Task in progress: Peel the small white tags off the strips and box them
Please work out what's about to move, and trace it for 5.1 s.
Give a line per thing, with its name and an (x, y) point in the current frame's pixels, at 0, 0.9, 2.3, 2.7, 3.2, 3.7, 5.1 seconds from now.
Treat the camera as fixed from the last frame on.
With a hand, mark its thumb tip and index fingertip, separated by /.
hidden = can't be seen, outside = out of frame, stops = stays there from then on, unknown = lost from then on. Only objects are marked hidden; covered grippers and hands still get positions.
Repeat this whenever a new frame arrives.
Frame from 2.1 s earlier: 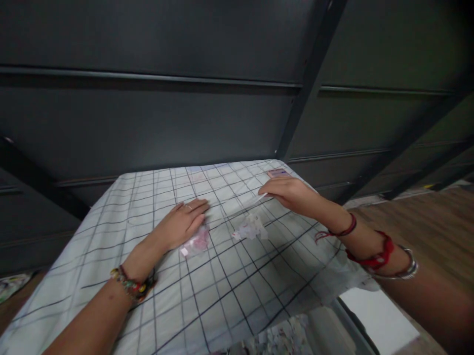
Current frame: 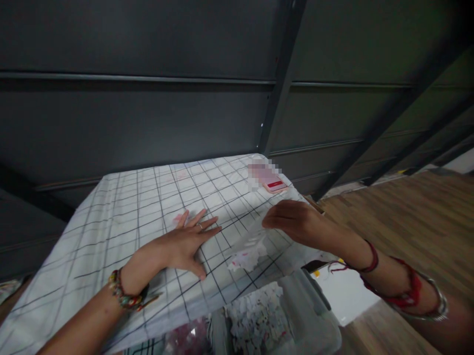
white card with comb-like strips: (248, 242) (244, 267) (276, 277) (199, 199) (173, 228) (170, 238) (157, 262)
small pile of white tags: (248, 258) (257, 276) hidden hidden hidden hidden hidden
small pile of pink film scraps: (181, 219) (181, 219) (181, 219) (181, 219) (181, 219) (175, 262) (172, 295)
left hand: (204, 280)/(222, 231) (206, 282)/(225, 231) (215, 276)/(232, 233) (155, 238)/(151, 211) (144, 241)/(146, 223) (142, 242)/(145, 224) (139, 242)/(144, 226)
right hand: (273, 220)/(263, 227) (278, 246)/(265, 253) (307, 254)/(294, 257) (217, 194)/(210, 196) (193, 220)/(189, 228) (192, 223)/(185, 231) (179, 247)/(170, 255)

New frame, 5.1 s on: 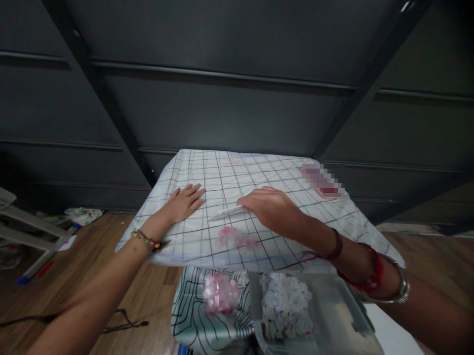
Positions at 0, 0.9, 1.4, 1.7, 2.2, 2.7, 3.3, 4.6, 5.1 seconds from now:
white card with comb-like strips: (230, 212) (254, 218) (219, 232) (208, 248) (216, 268) (261, 223) (236, 274) (280, 179) (280, 173)
small pile of pink film scraps: (237, 239) (240, 245) (225, 257) (213, 281) hidden hidden hidden hidden hidden
left hand: (203, 200)/(204, 191) (203, 200)/(205, 191) (203, 200)/(205, 191) (203, 200)/(204, 191) (203, 200)/(205, 191) (202, 201)/(204, 192) (202, 201)/(204, 191) (207, 198)/(205, 186) (218, 185)/(214, 174)
right hand: (248, 206)/(238, 211) (270, 221)/(261, 221) (236, 241)/(232, 246) (233, 258)/(224, 263) (248, 276)/(240, 282) (268, 213)/(259, 215) (277, 278)/(265, 292) (284, 161)/(287, 158) unknown

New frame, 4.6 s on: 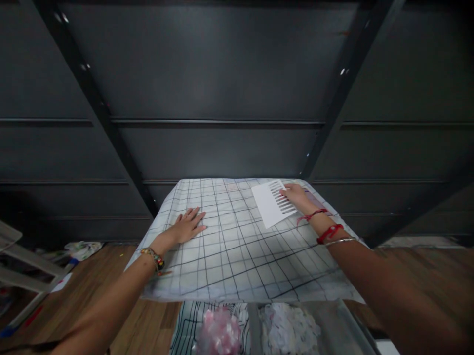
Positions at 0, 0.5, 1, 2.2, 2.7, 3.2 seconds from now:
white card with comb-like strips: (273, 202) (274, 196) (275, 191) stops
left hand: (206, 226)/(204, 214) (216, 212)/(212, 201) (237, 202)/(233, 194) (233, 257)/(246, 247) (230, 323)/(243, 318) (223, 310)/(232, 297)

